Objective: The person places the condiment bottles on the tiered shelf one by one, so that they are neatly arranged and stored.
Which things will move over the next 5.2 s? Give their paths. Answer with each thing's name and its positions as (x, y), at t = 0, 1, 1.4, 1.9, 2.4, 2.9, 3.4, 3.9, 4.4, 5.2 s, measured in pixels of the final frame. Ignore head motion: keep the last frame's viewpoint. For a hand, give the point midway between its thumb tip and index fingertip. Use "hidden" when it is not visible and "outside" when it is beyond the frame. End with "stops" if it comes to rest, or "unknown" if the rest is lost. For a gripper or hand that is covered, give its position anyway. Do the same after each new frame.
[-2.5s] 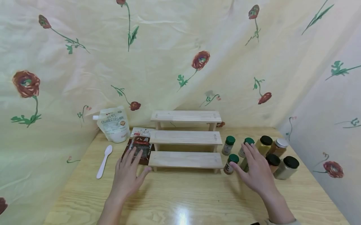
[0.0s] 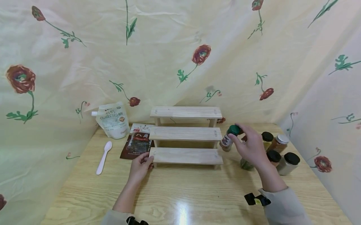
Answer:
green-capped bottle of reddish spice: (230, 137) (213, 120) (204, 113) (195, 108) (187, 105) (177, 102) (169, 102) stops
right hand: (238, 130) (221, 112) (211, 105) (201, 101) (193, 97) (182, 94) (173, 94) (172, 95) (181, 100) (200, 110)

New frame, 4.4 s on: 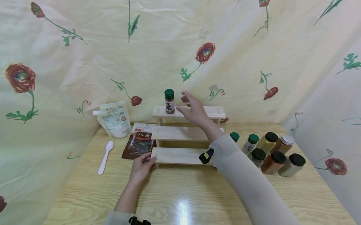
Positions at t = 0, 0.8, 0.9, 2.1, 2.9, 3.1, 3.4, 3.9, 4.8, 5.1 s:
right hand: (184, 99) (204, 109) (205, 110) (236, 118) (239, 137) (240, 138) (240, 139) (240, 138) (240, 136) (242, 130)

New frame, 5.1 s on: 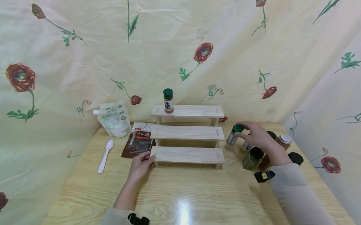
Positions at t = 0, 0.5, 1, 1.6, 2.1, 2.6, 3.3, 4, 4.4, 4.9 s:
green-capped bottle of gray-brown spice: (234, 135) (238, 124) (238, 115) (230, 107) (215, 103) (204, 102) (191, 101) stops
right hand: (240, 130) (246, 118) (246, 107) (237, 99) (221, 94) (209, 93) (195, 93) (195, 91) (203, 97) (215, 102)

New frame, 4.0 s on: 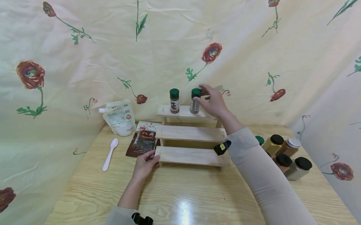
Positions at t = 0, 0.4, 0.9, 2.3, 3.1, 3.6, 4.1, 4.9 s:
green-capped bottle with blue and white label: (259, 141) (259, 141) (259, 141) (259, 141) (259, 141) (257, 147) (257, 147) (254, 128)
right hand: (201, 92) (210, 97) (222, 103) (251, 119) (261, 131) (261, 138) (261, 139) (260, 120)

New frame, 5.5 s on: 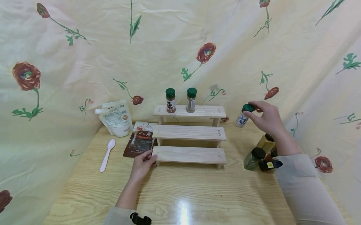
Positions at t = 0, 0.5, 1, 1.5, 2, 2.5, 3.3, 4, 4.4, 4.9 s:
green-capped bottle with blue and white label: (244, 116) (240, 107) (230, 103) (217, 101) (213, 100) stops
right hand: (252, 108) (247, 99) (236, 94) (223, 92) (217, 92) (224, 95) (244, 110) (258, 121) (268, 127) (273, 131)

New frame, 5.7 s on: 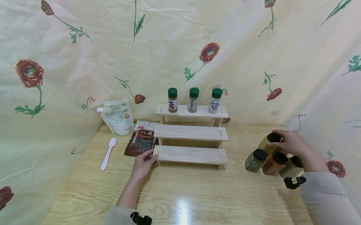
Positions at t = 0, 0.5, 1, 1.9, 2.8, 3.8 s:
black-lidded jar of yellow powder: (269, 144) (269, 142) (265, 137) (253, 129) (237, 124) (208, 123)
right hand: (276, 137) (275, 134) (272, 129) (263, 119) (245, 115) (219, 114)

